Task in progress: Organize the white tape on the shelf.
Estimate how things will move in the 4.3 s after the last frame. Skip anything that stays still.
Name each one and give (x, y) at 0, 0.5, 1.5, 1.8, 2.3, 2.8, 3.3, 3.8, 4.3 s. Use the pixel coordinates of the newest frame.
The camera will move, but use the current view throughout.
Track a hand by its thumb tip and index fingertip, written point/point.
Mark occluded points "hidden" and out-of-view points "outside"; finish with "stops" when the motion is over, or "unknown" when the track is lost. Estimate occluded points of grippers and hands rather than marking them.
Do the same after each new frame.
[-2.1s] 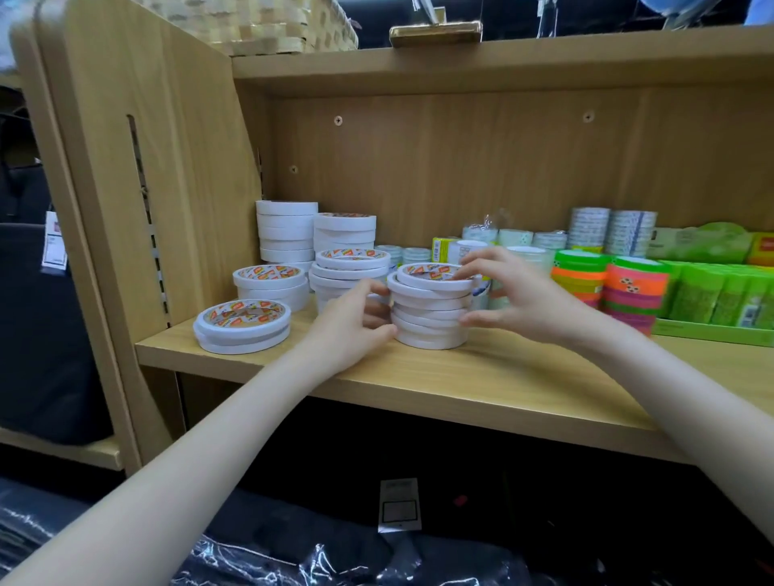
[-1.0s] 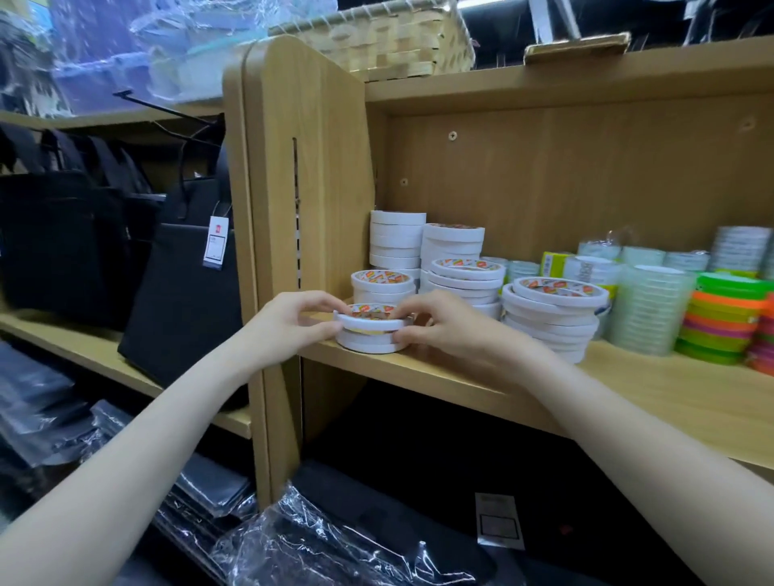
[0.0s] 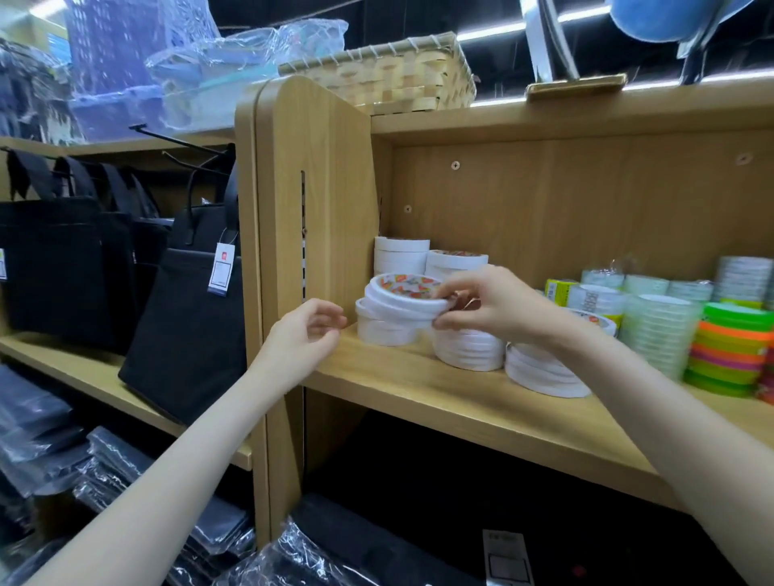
small bunch of thin white tape rolls: (408, 297) (472, 288) stops
short stack of wide white tape rolls: (386, 326) (398, 315) (394, 346) stops
tall stack of wide white tape rolls: (400, 257) (400, 257) (399, 275) (404, 276) (399, 279) (397, 278) (397, 276) (395, 273) (395, 261)
tall stack of wide white tape rolls: (456, 263) (456, 263) (456, 263) (456, 263) (456, 263) (456, 263) (456, 263) (442, 274) (434, 277)
left hand: (340, 327)/(347, 307) (412, 330)/(386, 295) (391, 287)/(391, 262) (418, 296)/(390, 229) (398, 294)/(384, 229) (393, 283)/(379, 233) (400, 299)/(375, 241) (394, 276)/(392, 224) (442, 295)/(426, 234)
right hand: (432, 326)/(434, 315) (480, 317)/(478, 271) (407, 260)/(403, 231) (416, 278)/(388, 230) (413, 278)/(396, 236) (409, 271)/(421, 253) (396, 278)/(410, 257) (427, 264)/(426, 238) (435, 274)/(441, 253)

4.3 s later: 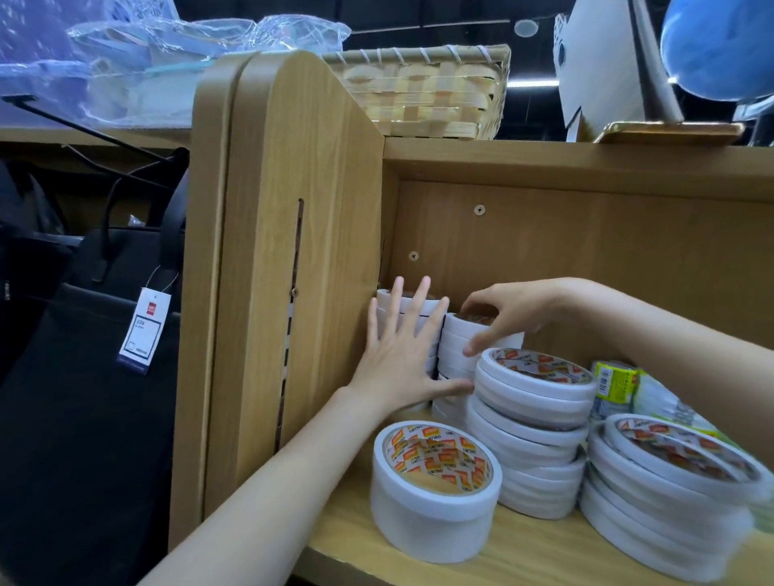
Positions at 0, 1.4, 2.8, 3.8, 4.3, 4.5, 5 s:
small bunch of thin white tape rolls: (535, 387) (459, 377) (400, 347) (400, 349) stops
short stack of wide white tape rolls: (435, 488) (365, 459) (330, 467) stops
stack of white tape rolls: (527, 465) (463, 446) (382, 402) (390, 403) stops
tall stack of wide white tape rolls: (466, 356) (665, 439) stops
left hand: (471, 379)/(447, 293) (380, 497)/(349, 434) (364, 373)/(370, 354) (368, 384)/(378, 355) (373, 401)/(396, 342) stops
right hand: (461, 349)/(458, 316) (513, 464)/(453, 331) (413, 381)/(423, 346) (396, 411)/(421, 319) (382, 422)/(422, 321) (383, 414)/(423, 318) (377, 442)/(415, 347)

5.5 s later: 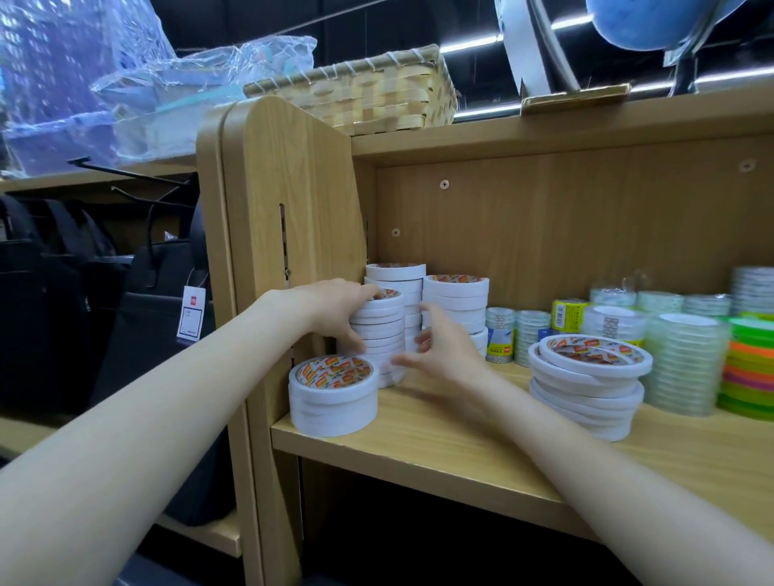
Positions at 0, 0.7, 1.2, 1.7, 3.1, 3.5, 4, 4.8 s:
stack of thin white tape rolls: (588, 385) (588, 385) (588, 385) (588, 385) (588, 385) (588, 385) (596, 395) (489, 380)
tall stack of wide white tape rolls: (457, 314) (447, 324) (448, 323) (448, 321) (450, 317) (465, 331) stops
left hand: (367, 346)/(383, 293) (397, 327)/(403, 288) (398, 326)/(405, 287) (399, 325)/(404, 289) (412, 288)/(398, 261) (378, 364)/(369, 362) (401, 353)/(391, 331) (502, 398)/(459, 346)
right hand: (392, 355)/(416, 308) (454, 359)/(468, 302) (460, 355)/(475, 295) (442, 337)/(481, 299) (443, 289)/(481, 273) (456, 330)/(459, 317) (570, 344)/(574, 317) (509, 375)/(530, 327)

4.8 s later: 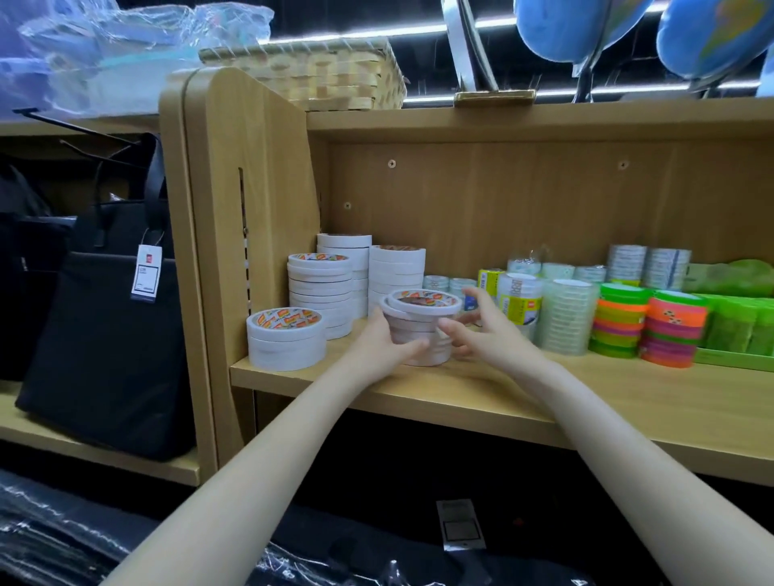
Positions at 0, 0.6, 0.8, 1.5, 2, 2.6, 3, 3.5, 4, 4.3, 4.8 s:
stack of thin white tape rolls: (420, 327) (403, 323) (404, 322) (404, 322) (383, 315) stops
thin white tape roll: hidden hidden hidden hidden (318, 258) (310, 259) (346, 230) (382, 245) (365, 274) (378, 270) (383, 277)
thin white tape roll: hidden hidden hidden hidden hidden hidden (340, 255) (348, 271) (321, 264) stops
left hand: (428, 341)/(398, 303) (417, 328)/(388, 291) (417, 333)/(388, 292) (407, 352)/(384, 302) (352, 297)/(362, 281) (307, 351)/(303, 334) (315, 354)/(302, 341) (346, 275)/(351, 271) (314, 274)/(319, 271) (317, 275)/(317, 274) (322, 272)/(322, 270)
right hand: (434, 321)/(455, 286) (416, 303)/(420, 285) (417, 302)/(421, 284) (418, 332)/(422, 285) (381, 318)/(414, 276) (333, 262)/(322, 257) (366, 242)/(361, 236) (400, 257)/(396, 256) (379, 288)/(377, 284) (388, 279)/(390, 278) (401, 280)/(399, 277)

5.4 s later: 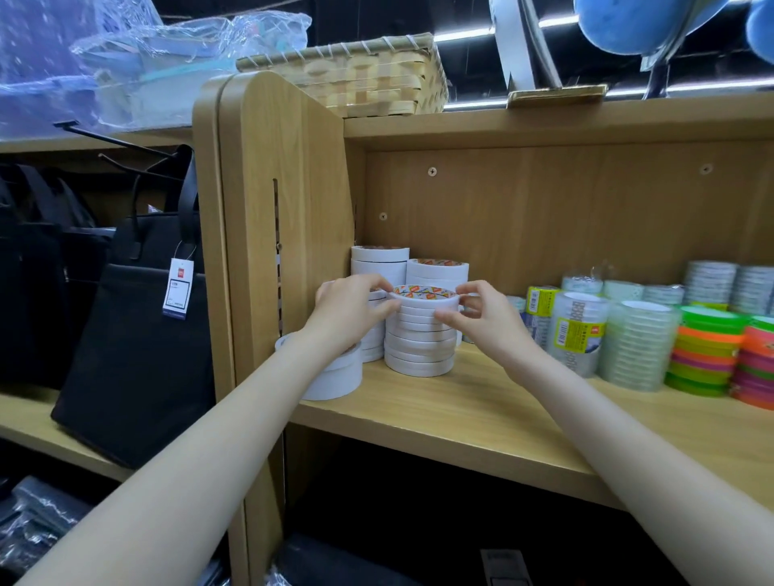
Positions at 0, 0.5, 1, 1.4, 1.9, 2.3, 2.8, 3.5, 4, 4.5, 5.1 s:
short stack of wide white tape rolls: (333, 375) (335, 368) (334, 371) (334, 372) (300, 354) stops
thin white tape roll: (424, 295) (422, 295) (422, 295) (422, 295) (422, 295) (422, 295) (422, 295) (422, 295) (425, 294) (427, 289) (442, 308)
thin white tape roll: hidden hidden hidden hidden hidden hidden hidden hidden hidden (424, 329) (510, 315)
left hand: (397, 293)/(391, 285) (363, 360)/(348, 332) (368, 357)/(340, 367) (376, 346)/(344, 346) (406, 347)/(386, 333) (404, 350)/(386, 348) (409, 356)/(392, 344) (411, 347)/(385, 348) (411, 325)/(412, 296) (403, 324)/(394, 314) (414, 333)/(408, 325)
right hand: (431, 311)/(454, 285) (412, 349)/(443, 326) (400, 347)/(447, 313) (412, 368)/(449, 313) (425, 351)/(441, 339) (428, 346)/(441, 339) (429, 372)/(448, 331) (424, 341)/(436, 324) (415, 344)/(445, 292) (416, 341)/(453, 282) (493, 332)/(516, 296)

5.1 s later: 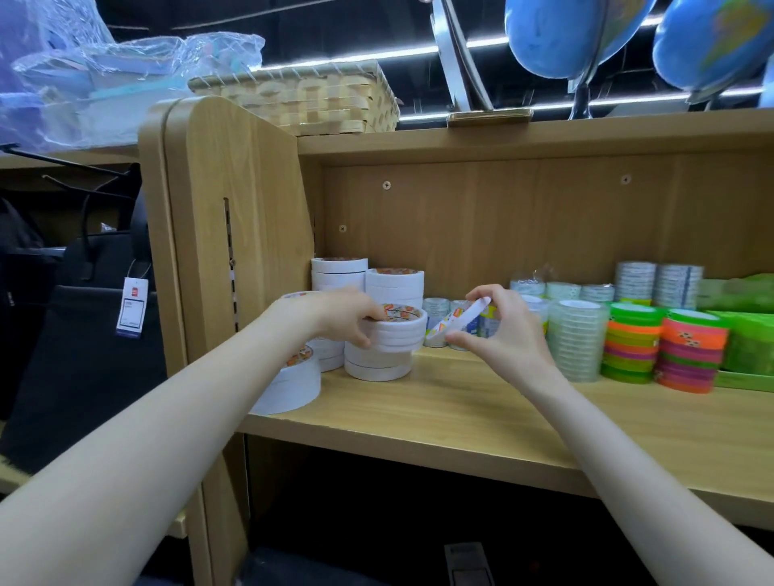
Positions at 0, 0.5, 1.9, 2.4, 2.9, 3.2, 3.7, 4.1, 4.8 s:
short stack of wide white tape rolls: (291, 384) (291, 384) (274, 381) (282, 379) stops
thin white tape roll: (394, 315) (377, 313) (377, 313) (377, 313) (377, 313) hidden hidden hidden hidden
thin white tape roll: (305, 302) (305, 302) (305, 302) (326, 299) (346, 266) (372, 303) stops
thin white tape roll: (458, 319) (428, 303) (269, 351) (288, 347) stops
left hand: (371, 340)/(364, 333) (307, 316)/(314, 292) (258, 364)/(238, 331) (314, 298)/(324, 293) (339, 276)/(348, 272) (331, 299)/(340, 277) (323, 310)/(323, 307) (348, 303)/(349, 294) (325, 306)/(340, 295)
right hand: (442, 335)/(461, 301) (412, 318)/(435, 283) (307, 367)/(331, 316) (375, 341)/(403, 311) (380, 319)/(415, 279) (378, 315)/(384, 293) (375, 312)/(390, 309) (383, 321)/(393, 308) (379, 329)/(407, 292)

